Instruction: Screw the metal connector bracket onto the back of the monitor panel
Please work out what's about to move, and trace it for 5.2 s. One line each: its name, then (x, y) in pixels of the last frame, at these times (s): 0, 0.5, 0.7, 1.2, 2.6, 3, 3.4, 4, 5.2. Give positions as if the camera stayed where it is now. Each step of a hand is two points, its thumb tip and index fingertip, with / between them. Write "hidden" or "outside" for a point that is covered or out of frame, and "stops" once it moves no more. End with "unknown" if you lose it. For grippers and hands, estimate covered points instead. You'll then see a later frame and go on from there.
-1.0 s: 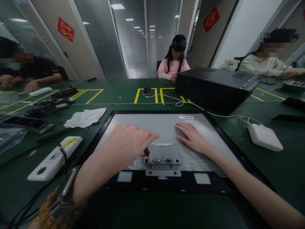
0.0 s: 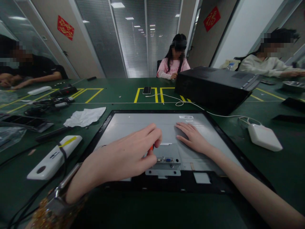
left hand: (153, 151)/(156, 152) (158, 143)/(144, 146) (157, 143)/(148, 147) (158, 143)/(153, 144) (154, 149)/(153, 151) (158, 150)/(151, 153) (154, 149)/(154, 150) (153, 154)/(153, 154) (164, 155)/(153, 154)

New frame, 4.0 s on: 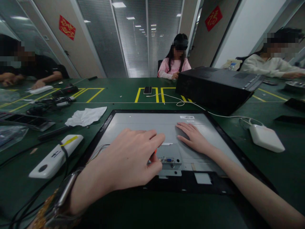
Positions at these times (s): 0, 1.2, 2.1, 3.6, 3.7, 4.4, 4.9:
orange and black screwdriver: (154, 154) (157, 152) (158, 158) (155, 156) (153, 154) (172, 159) (171, 156)
left hand: (154, 153)/(154, 154) (166, 155)/(154, 153) (154, 160)/(158, 161) (156, 156)/(161, 156) (154, 155)/(160, 155) (170, 159)/(175, 162) (178, 157)/(170, 153)

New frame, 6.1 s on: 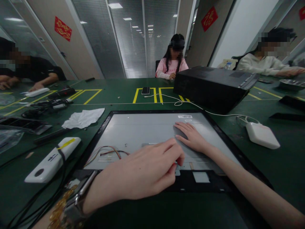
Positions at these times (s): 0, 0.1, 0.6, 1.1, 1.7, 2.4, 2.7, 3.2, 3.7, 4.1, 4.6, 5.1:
orange and black screwdriver: (173, 163) (174, 164) (167, 155) (169, 158) (169, 161) (169, 160) (171, 153) (168, 159) (170, 160) (172, 160) (168, 158) (165, 158)
left hand: (174, 168)/(178, 170) (171, 169)/(177, 169) (174, 155)/(168, 151) (164, 153)/(166, 156) (169, 161)/(169, 162) (169, 162)/(168, 160) (174, 155)/(169, 154) (167, 158)/(166, 158) (179, 161)/(167, 158) (175, 161)/(173, 160) (178, 161)/(168, 160) (173, 160)/(166, 163)

